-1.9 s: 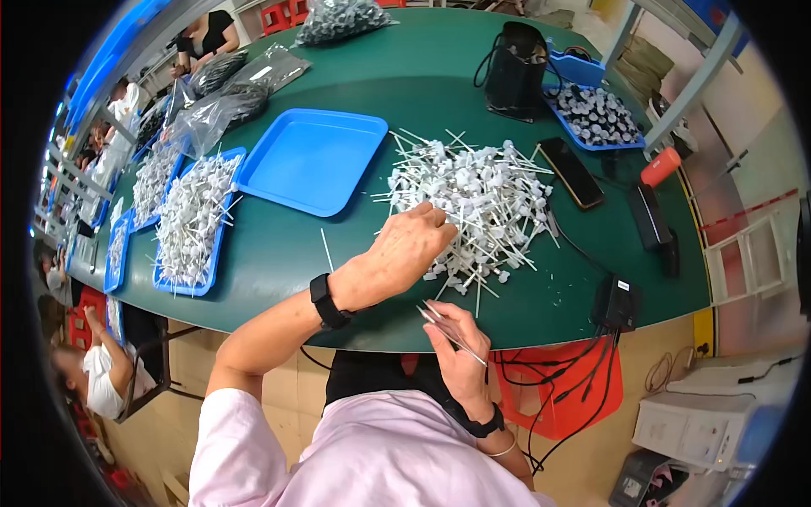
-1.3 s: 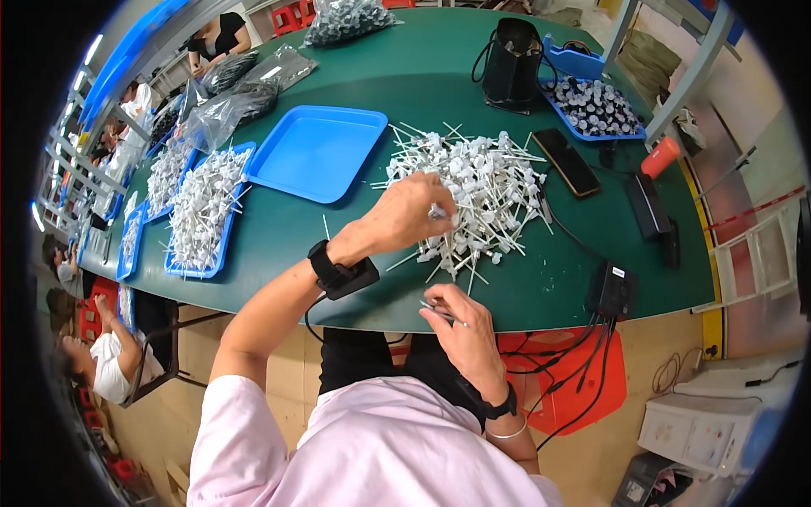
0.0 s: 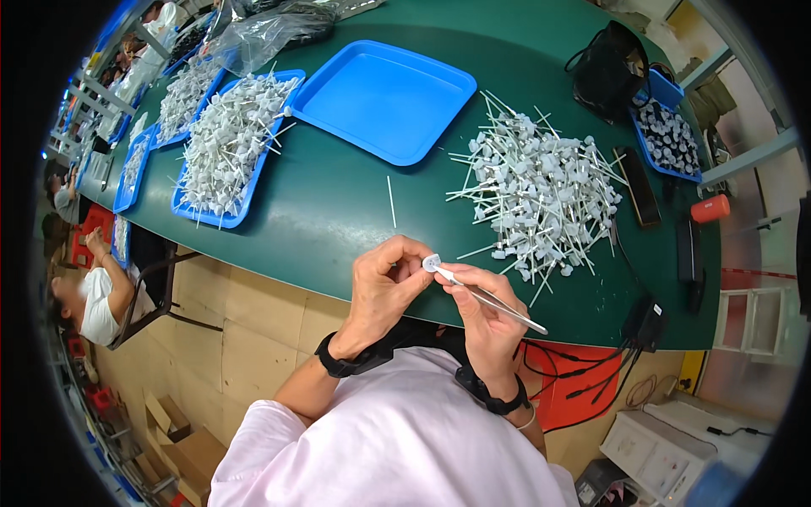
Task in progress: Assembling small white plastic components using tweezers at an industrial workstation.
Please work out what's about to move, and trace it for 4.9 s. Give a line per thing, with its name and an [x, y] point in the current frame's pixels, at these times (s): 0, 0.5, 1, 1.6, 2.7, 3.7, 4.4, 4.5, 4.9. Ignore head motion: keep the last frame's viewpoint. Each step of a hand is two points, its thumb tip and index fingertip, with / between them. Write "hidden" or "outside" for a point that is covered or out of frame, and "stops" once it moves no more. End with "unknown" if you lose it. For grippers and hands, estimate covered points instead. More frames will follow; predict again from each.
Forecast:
metal tweezers with white tips: [489, 299] [499, 306] [499, 304] [502, 303] [508, 298] [512, 286] [508, 280] [508, 281] [509, 303]
white plastic component with stem: [431, 264] [443, 268] [449, 267] [451, 267] [451, 268] [449, 268] [446, 255] [446, 256] [452, 266]
left hand: [431, 271]/[429, 256] [439, 275]/[443, 263] [447, 276]/[447, 264] [450, 276]/[449, 264] [450, 276]/[449, 266] [449, 281]/[449, 268] [440, 279]/[446, 264] [441, 279]/[448, 264] [454, 280]/[454, 261]
right hand: [453, 288]/[456, 271] [465, 292]/[471, 278] [466, 289]/[472, 275] [470, 286]/[476, 270] [478, 284]/[478, 270] [494, 275]/[481, 268] [498, 270]/[483, 268] [498, 272]/[483, 270] [476, 287]/[479, 274]

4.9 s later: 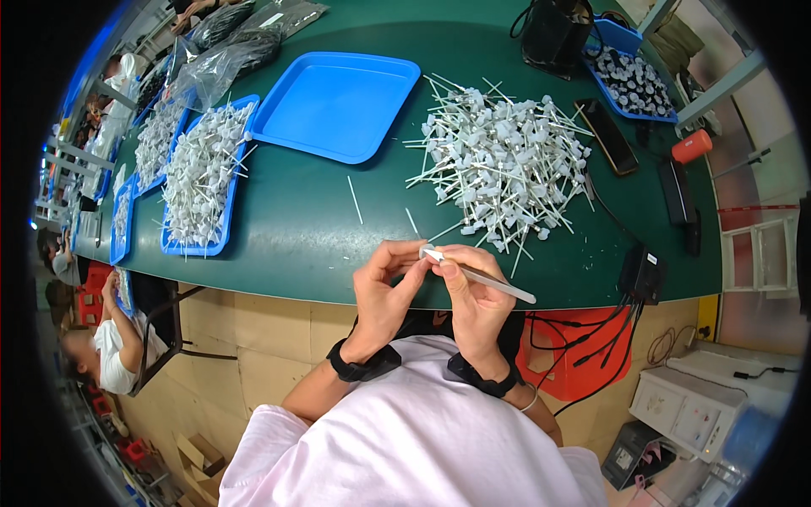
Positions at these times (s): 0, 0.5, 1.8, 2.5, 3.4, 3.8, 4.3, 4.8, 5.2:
metal tweezers with white tips: [482, 276] [488, 275] [488, 277] [488, 270] [491, 267] [497, 270] [467, 268] [432, 263] [428, 260]
white plastic component with stem: [422, 250] [426, 246] [425, 251] [422, 252] [423, 251] [409, 243] [401, 238] [400, 241] [409, 246]
left hand: [426, 264]/[422, 245] [423, 256]/[424, 242] [428, 264]/[421, 249] [427, 264]/[421, 248] [426, 262]/[422, 244] [411, 250]/[412, 237] [400, 241]/[404, 230] [395, 247]/[401, 233] [408, 255]/[410, 235]
right hand: [443, 266]/[446, 252] [456, 264]/[459, 249] [452, 264]/[456, 248] [459, 260]/[456, 249] [462, 255]/[458, 248] [469, 261]/[466, 246] [460, 289]/[456, 250] [437, 273]/[438, 254] [437, 275]/[439, 250]

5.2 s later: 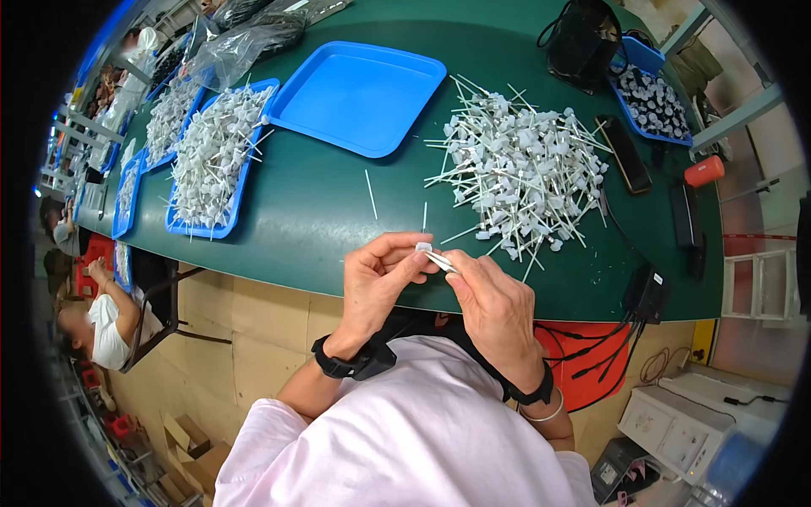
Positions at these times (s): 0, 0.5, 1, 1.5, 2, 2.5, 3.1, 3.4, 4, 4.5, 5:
right hand: [450, 277]/[455, 253] [452, 275]/[454, 252] [451, 273]/[454, 253] [453, 272]/[454, 254] [454, 270]/[441, 269] [457, 271]/[434, 283] [454, 277]/[440, 267] [454, 278]/[447, 261] [468, 286]/[468, 262] [466, 287]/[459, 252] [465, 286]/[457, 250]

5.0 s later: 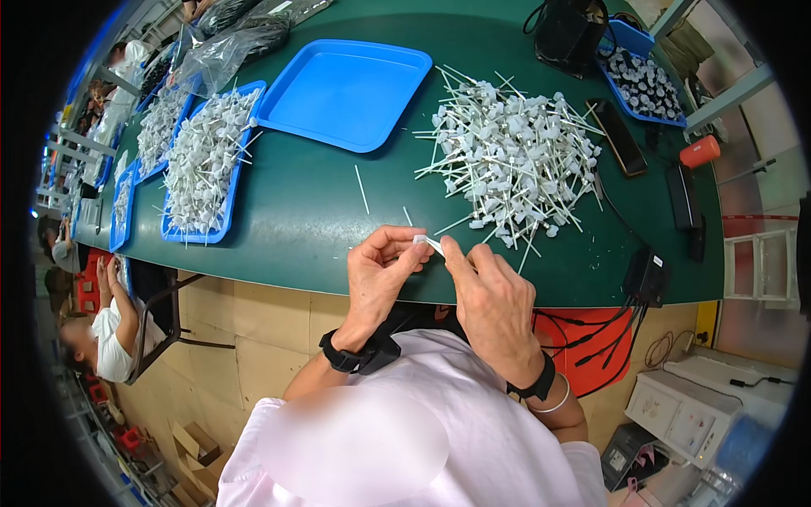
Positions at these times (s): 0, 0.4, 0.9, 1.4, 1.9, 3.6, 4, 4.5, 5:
metal tweezers with white tips: [437, 247] [434, 247] [449, 244] [453, 253] [457, 251] [446, 269] [446, 266] [451, 264] [455, 265]
white plastic component with stem: [418, 238] [417, 239] [419, 238] [415, 242] [421, 233] [405, 217] [369, 158] [357, 165] [349, 126]
left hand: [422, 246]/[421, 233] [421, 247]/[421, 234] [420, 241]/[422, 233] [419, 243]/[419, 237] [419, 235]/[428, 224] [406, 216]/[408, 210] [374, 156]/[374, 147] [355, 166]/[361, 157] [375, 105]/[380, 93]
right hand: [460, 277]/[451, 240] [458, 276]/[449, 241] [468, 270]/[462, 239] [472, 273]/[465, 244] [470, 272]/[467, 243] [458, 283]/[452, 259] [459, 280]/[453, 258] [465, 279]/[458, 256] [465, 279]/[460, 254]

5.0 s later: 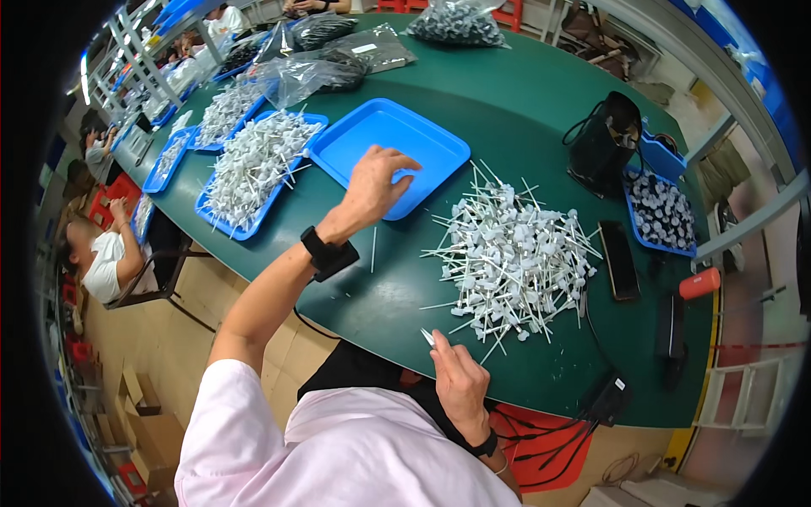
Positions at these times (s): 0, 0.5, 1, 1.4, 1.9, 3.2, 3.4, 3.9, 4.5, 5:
metal tweezers with white tips: [430, 338] [431, 337] [433, 343] [400, 324] stops
white plastic component with stem: [380, 192] [386, 164] stops
left hand: [408, 180]/[416, 171] [456, 209]/[469, 202] [385, 289]/[389, 293] [382, 310]/[396, 300] [387, 320]/[394, 306] [388, 318]/[395, 303] unknown
right hand: [434, 353]/[436, 331] [435, 351]/[439, 331] [428, 347]/[434, 335] [400, 337]/[407, 316] [405, 336]/[410, 322] [406, 331]/[409, 314] stops

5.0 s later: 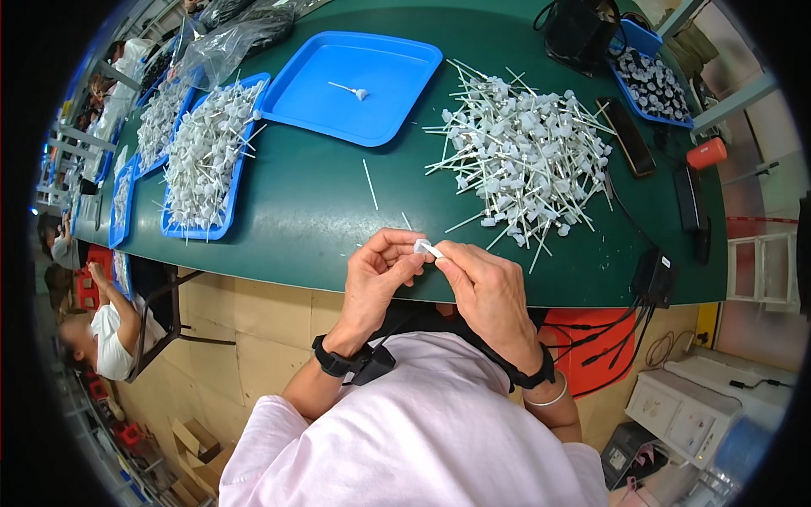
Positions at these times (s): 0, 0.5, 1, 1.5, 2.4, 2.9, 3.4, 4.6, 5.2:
right hand: [443, 260]/[442, 249] [443, 261]/[444, 262] [441, 260]/[432, 279] [440, 262]/[440, 264] [439, 264]/[446, 252] [443, 262]/[450, 250] [439, 262]/[446, 252] [444, 254]/[436, 255] [444, 252]/[437, 249]

